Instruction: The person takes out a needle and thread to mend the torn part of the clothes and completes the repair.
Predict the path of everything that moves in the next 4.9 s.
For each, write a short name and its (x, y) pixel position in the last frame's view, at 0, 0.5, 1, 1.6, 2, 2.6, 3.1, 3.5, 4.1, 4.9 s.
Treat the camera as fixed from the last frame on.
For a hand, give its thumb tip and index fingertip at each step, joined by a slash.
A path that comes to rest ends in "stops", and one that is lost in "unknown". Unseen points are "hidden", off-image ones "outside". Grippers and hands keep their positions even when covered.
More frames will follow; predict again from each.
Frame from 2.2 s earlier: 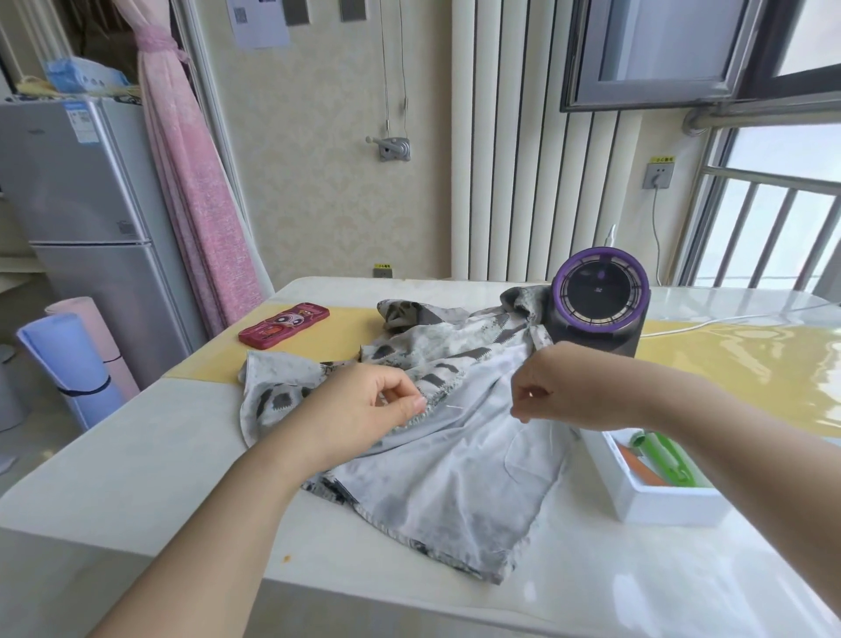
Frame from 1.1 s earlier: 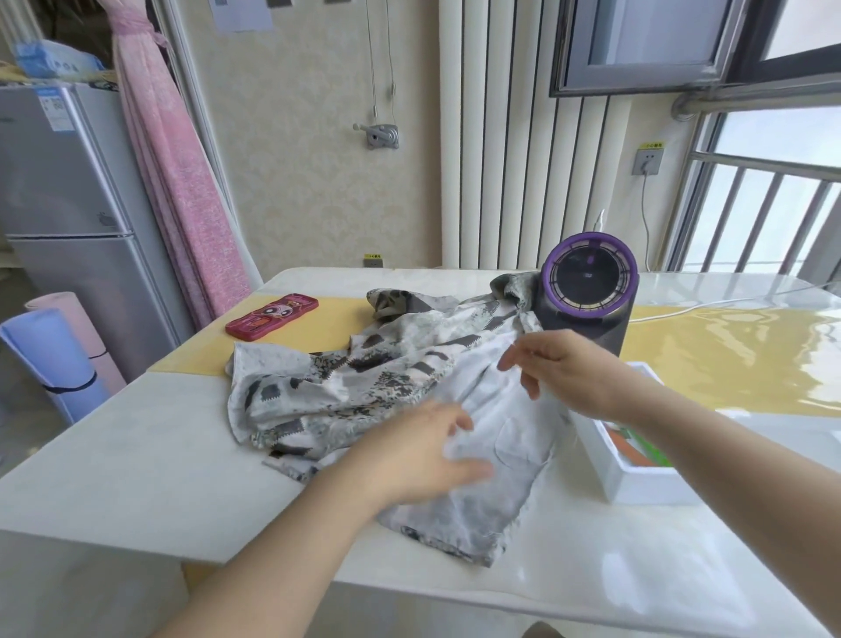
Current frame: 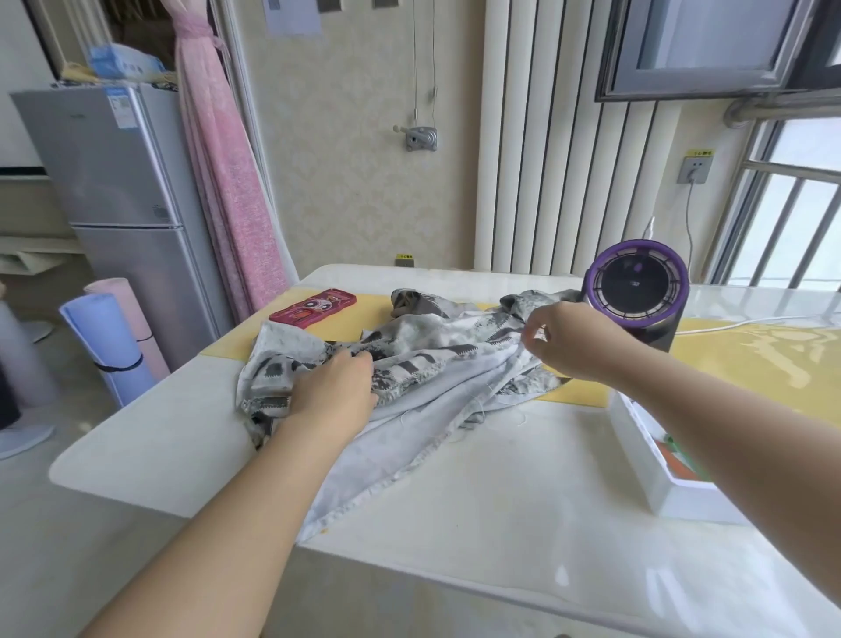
grey patterned garment: (401, 388) (415, 371) (420, 374) (430, 363) (430, 363) (430, 363) (421, 371) (456, 364) (432, 384) (466, 376)
needle with white thread: (522, 337) (539, 319) (495, 383) (549, 392) (584, 309) (574, 341) (501, 309) (542, 255) (472, 385) (524, 351)
left hand: (367, 385)/(363, 373) (379, 307)/(387, 303) (401, 312)/(411, 306) (506, 427)/(522, 393) (549, 428)/(553, 444) (491, 431)/(506, 424) (390, 296)/(394, 306) (544, 327)/(531, 337) (391, 383)/(394, 368) (474, 351)/(497, 362)
right hand: (530, 329)/(523, 334) (537, 302)/(543, 330) (488, 396)/(487, 397) (544, 388)/(555, 403) (573, 308)/(583, 354) (577, 334)/(581, 366) (501, 302)/(502, 316) (540, 244)/(542, 243) (464, 384)/(481, 382) (525, 355)/(515, 355)

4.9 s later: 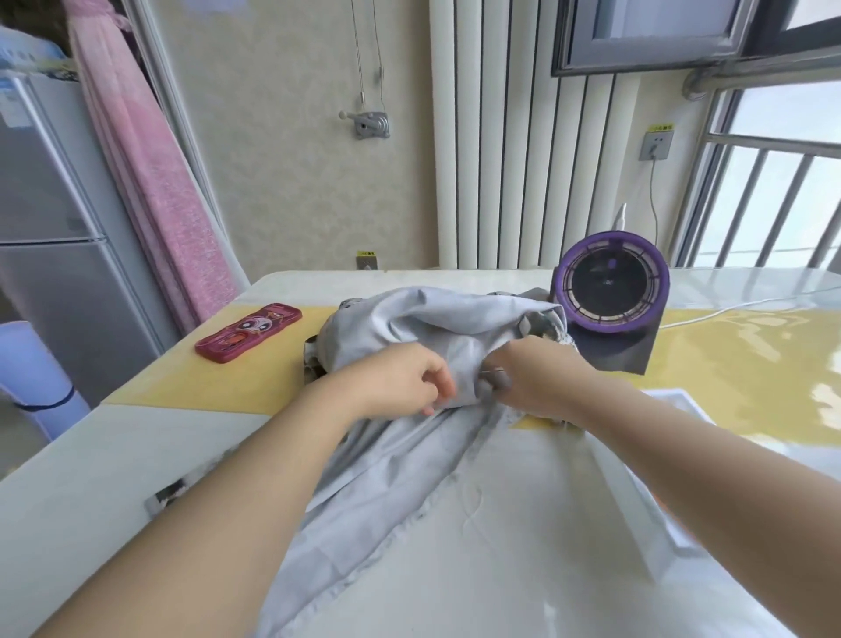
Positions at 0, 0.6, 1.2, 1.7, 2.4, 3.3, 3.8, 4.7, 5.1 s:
grey patterned garment: (414, 428) (402, 354) (448, 387) (386, 517) (363, 508) (407, 497) (423, 501) (402, 387) (419, 367)
needle with white thread: (489, 374) (510, 347) (554, 178) (472, 433) (402, 350) (494, 345) (423, 382) (492, 220) (583, 192)
left hand: (428, 384)/(456, 393) (494, 395)/(499, 389) (478, 290)/(456, 330) (404, 472)/(368, 449) (360, 359)/(351, 381) (403, 422)/(406, 415) (431, 442)/(404, 429) (359, 373)/(347, 378) (264, 347)/(278, 354)
right hand: (490, 379)/(479, 378) (506, 348)/(539, 360) (506, 203)/(503, 232) (473, 467)/(516, 478) (406, 383)/(429, 380) (474, 379)/(477, 396) (420, 414)/(418, 410) (489, 232)/(495, 244) (571, 195)/(570, 199)

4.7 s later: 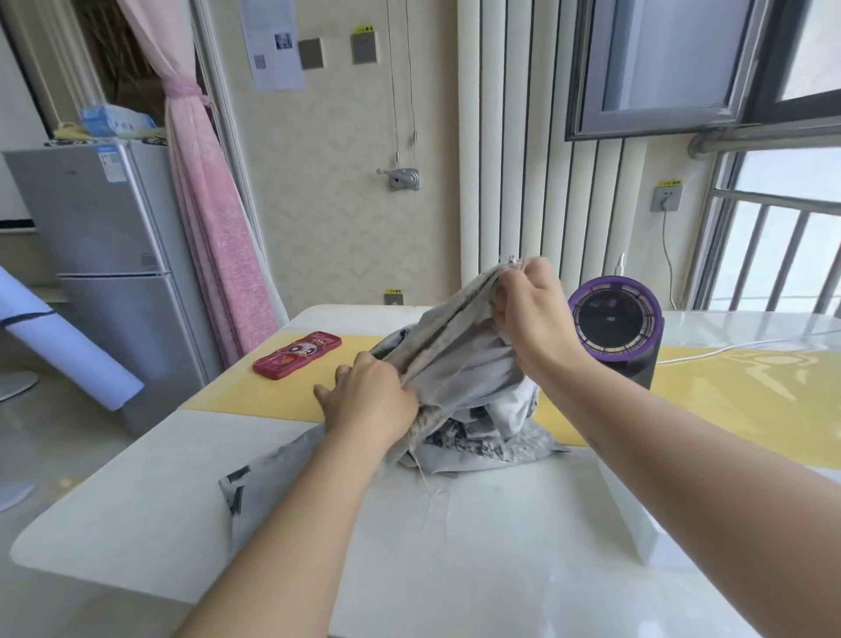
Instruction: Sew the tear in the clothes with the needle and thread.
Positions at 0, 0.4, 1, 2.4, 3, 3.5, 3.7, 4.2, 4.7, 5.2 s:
grey patterned garment: (440, 381) (452, 369) (454, 407) (458, 439) (436, 439) (468, 470) (474, 463) (473, 456) (482, 443) (462, 440)
needle with white thread: (507, 266) (574, 247) (528, 302) (558, 342) (537, 374) (548, 370) (532, 372) (535, 368) (534, 363) (537, 360)
left hand: (401, 381)/(389, 387) (325, 359)/(333, 367) (542, 461)/(494, 494) (421, 390)/(424, 395) (377, 411)/(388, 368) (528, 386)/(517, 384) (520, 377)/(516, 380) (533, 377)/(530, 376) (530, 375)/(536, 370) (525, 373)/(521, 375)
right hand: (505, 274)/(509, 283) (565, 249)/(565, 251) (523, 303)/(525, 310) (544, 341)/(551, 351) (522, 383)/(541, 393) (537, 385)/(551, 371) (529, 381)/(528, 374) (528, 388)/(537, 381) (531, 382)/(528, 371) (525, 376)/(542, 382)

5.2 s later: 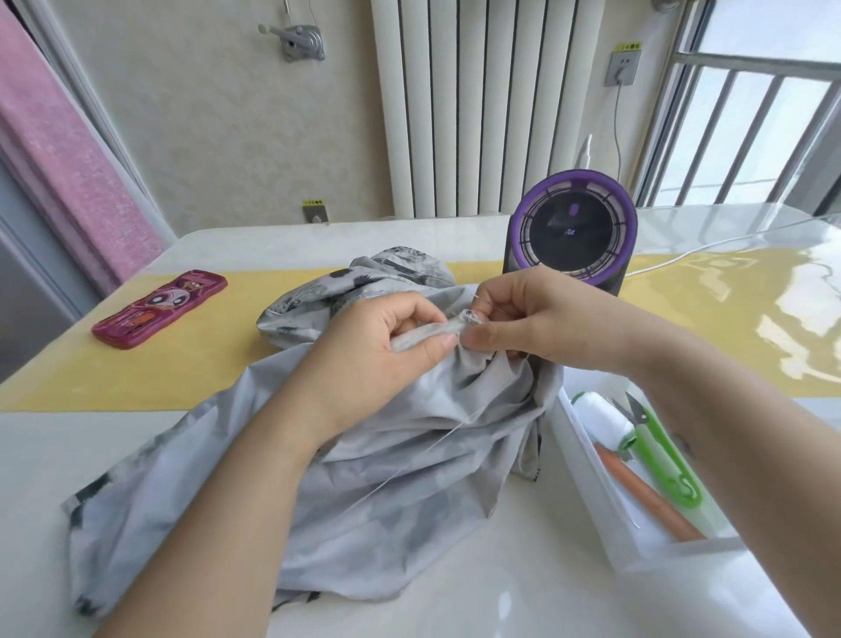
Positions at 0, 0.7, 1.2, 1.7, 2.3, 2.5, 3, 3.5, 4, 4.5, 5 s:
grey patterned garment: (368, 447) (346, 473) (362, 485) (353, 452) (373, 482) (383, 469) (366, 468) (362, 472) (359, 472) (369, 480) (374, 477)
needle with white thread: (474, 312) (445, 324) (454, 317) (431, 309) (422, 323) (432, 308) (436, 284) (425, 342) (425, 344) (412, 333) (395, 289)
left hand: (457, 335)/(450, 340) (388, 363)/(394, 370) (432, 362)/(431, 358) (411, 314)/(414, 324) (392, 326)/(407, 350) (410, 319)/(414, 350) (404, 329)/(414, 335) (398, 322)/(407, 330) (397, 326)/(408, 328) (398, 330)/(408, 327) (390, 285)/(399, 284)
right hand: (457, 339)/(482, 344) (432, 357)/(458, 358) (431, 364)/(444, 363) (408, 324)/(439, 336) (412, 334)/(427, 351) (418, 326)/(439, 341) (425, 296)/(418, 317) (429, 336)/(426, 367) (432, 334)/(428, 362) (427, 329)/(416, 363) (397, 280)/(397, 285)

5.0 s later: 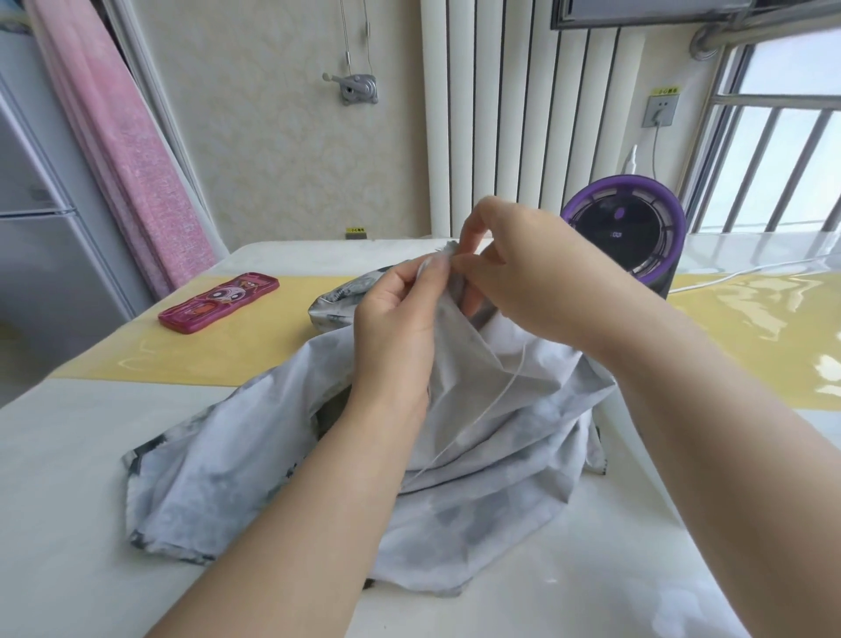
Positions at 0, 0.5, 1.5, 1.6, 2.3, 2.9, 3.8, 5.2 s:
needle with white thread: (452, 259) (444, 280) (465, 274) (482, 263) (527, 259) (581, 194) (670, 232) (498, 257)
left hand: (447, 256)/(455, 257) (434, 283)/(442, 282) (475, 311)/(478, 312) (478, 314)/(479, 315) (468, 350)/(487, 353) (467, 345)/(483, 348) (471, 334)/(487, 342) (479, 331)/(492, 336)
right hand: (454, 250)/(454, 255) (445, 292)/(444, 279) (489, 209)/(486, 237) (478, 248)/(490, 264) (525, 245)/(535, 266) (596, 189)/(590, 207) (714, 232)/(712, 241) (509, 264)/(510, 274)

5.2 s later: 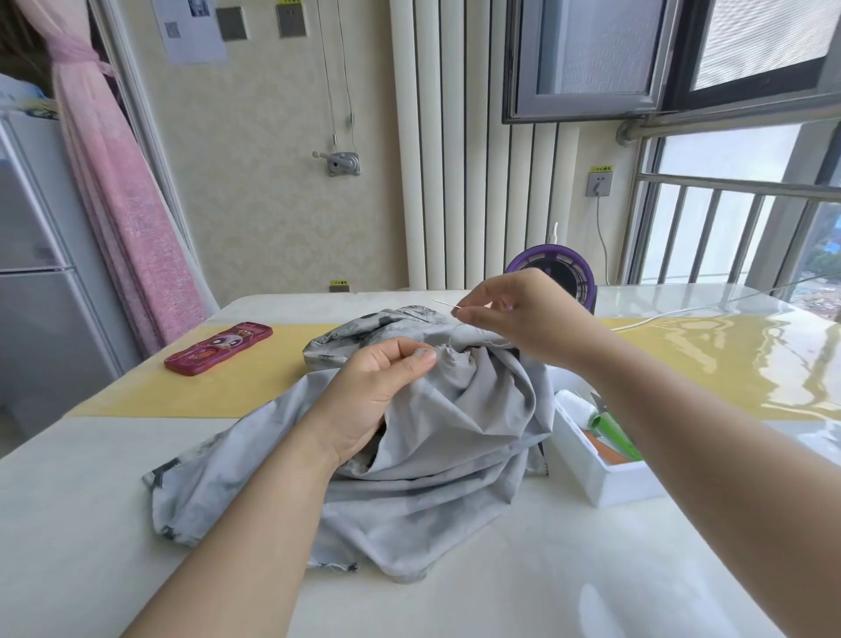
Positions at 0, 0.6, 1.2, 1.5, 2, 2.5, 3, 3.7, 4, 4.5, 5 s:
needle with white thread: (447, 305) (445, 338) (441, 340) (435, 337) (424, 332) (432, 314) (460, 324) (463, 338) (456, 323) (473, 259) (450, 325)
left hand: (434, 356)/(442, 358) (424, 350)/(426, 348) (425, 351)/(428, 348) (422, 351)/(428, 349) (428, 345)/(436, 339) (425, 323)/(434, 324) (429, 323)/(434, 326) (421, 325)/(425, 328) (425, 326)/(430, 327) (416, 325)/(418, 327) (425, 325)/(429, 330)
right hand: (454, 310)/(455, 317) (459, 335)/(444, 341) (453, 338)/(440, 346) (463, 335)/(433, 339) (454, 330)/(421, 325) (432, 304)/(437, 310) (424, 344)/(443, 356) (437, 333)/(447, 348) (416, 343)/(437, 356) (454, 249)/(491, 260) (418, 346)/(439, 362)

